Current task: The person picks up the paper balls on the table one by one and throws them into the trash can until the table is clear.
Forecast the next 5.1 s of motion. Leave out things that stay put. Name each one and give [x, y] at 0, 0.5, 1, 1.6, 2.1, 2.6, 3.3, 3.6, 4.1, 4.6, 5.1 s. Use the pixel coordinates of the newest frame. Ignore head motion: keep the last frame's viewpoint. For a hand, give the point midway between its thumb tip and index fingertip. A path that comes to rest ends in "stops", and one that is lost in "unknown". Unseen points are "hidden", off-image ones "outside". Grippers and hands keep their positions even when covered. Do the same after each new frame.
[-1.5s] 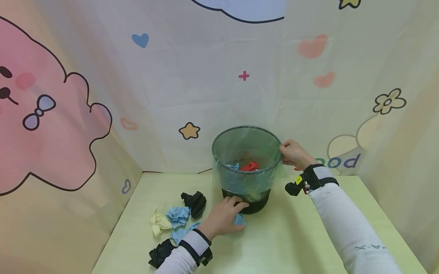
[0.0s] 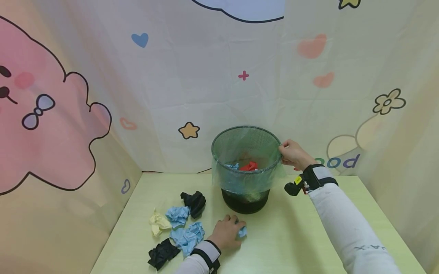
light blue crumpled paper ball: [241, 231] [241, 234] [242, 236] [244, 232] [249, 226] [259, 220] [259, 197] [259, 185] [253, 164] [245, 154] [246, 150]
left hand: [245, 226] [243, 226] [242, 227] [244, 224] [248, 218] [256, 211] [256, 190] [257, 179] [253, 162] [246, 154] [247, 150]

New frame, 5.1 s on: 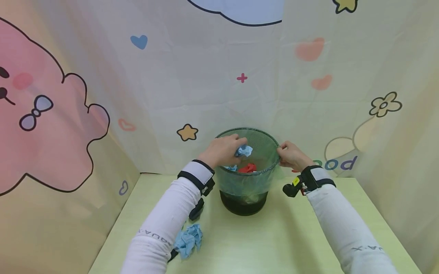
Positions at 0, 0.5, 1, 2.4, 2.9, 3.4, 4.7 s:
light blue crumpled paper ball: [244, 151] [244, 147] [244, 147] [238, 169] stops
left hand: [246, 152] [249, 149] [249, 149] [243, 154] [235, 163] [223, 179] [206, 223]

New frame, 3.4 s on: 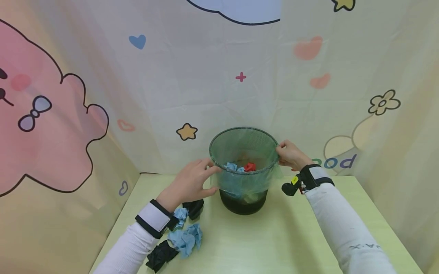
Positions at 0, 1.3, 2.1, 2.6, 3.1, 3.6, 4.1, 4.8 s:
light blue crumpled paper ball: [185, 240] [185, 240] [193, 240] [198, 243] [201, 245] [201, 239] [201, 227] [198, 206]
left hand: [223, 178] [206, 222] [206, 235] [208, 237] [208, 239] [207, 233] [207, 220] [203, 198]

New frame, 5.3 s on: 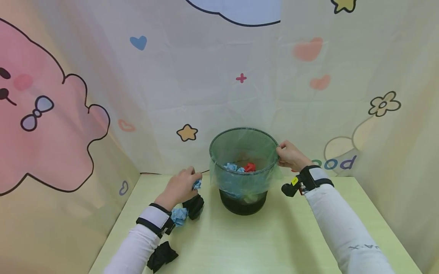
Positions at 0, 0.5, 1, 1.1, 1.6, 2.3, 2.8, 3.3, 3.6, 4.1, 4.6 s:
light blue crumpled paper ball: [197, 185] [198, 170] [208, 159] [210, 157] [224, 148] [240, 147] [247, 149] [252, 149] [253, 149] [246, 165] [246, 165]
left hand: [204, 182] [206, 169] [214, 158] [216, 156] [230, 148] [245, 147] [251, 149] [256, 151] stops

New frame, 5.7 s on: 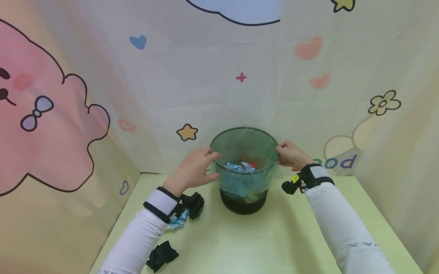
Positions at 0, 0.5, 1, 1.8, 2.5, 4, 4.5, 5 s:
black crumpled paper ball: [162, 256] [162, 256] [162, 256] [162, 256] [172, 259] [187, 232] [191, 212] [193, 195]
left hand: [223, 164] [210, 185] [205, 208] [187, 239] [184, 250] [195, 226] [199, 208] [202, 190]

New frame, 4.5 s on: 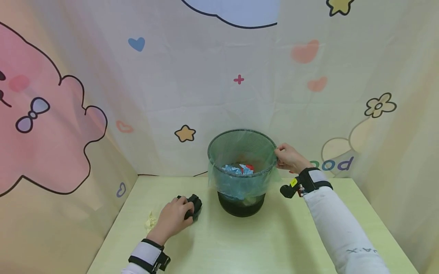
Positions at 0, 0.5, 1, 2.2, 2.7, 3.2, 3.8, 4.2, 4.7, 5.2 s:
black crumpled paper ball: [188, 214] [191, 197] [197, 180] [220, 148] [231, 146] [237, 145] [241, 147] [232, 171] stops
left hand: [196, 210] [199, 192] [205, 177] [228, 150] [237, 147] [243, 146] [247, 146] [247, 147] [246, 148] [234, 153]

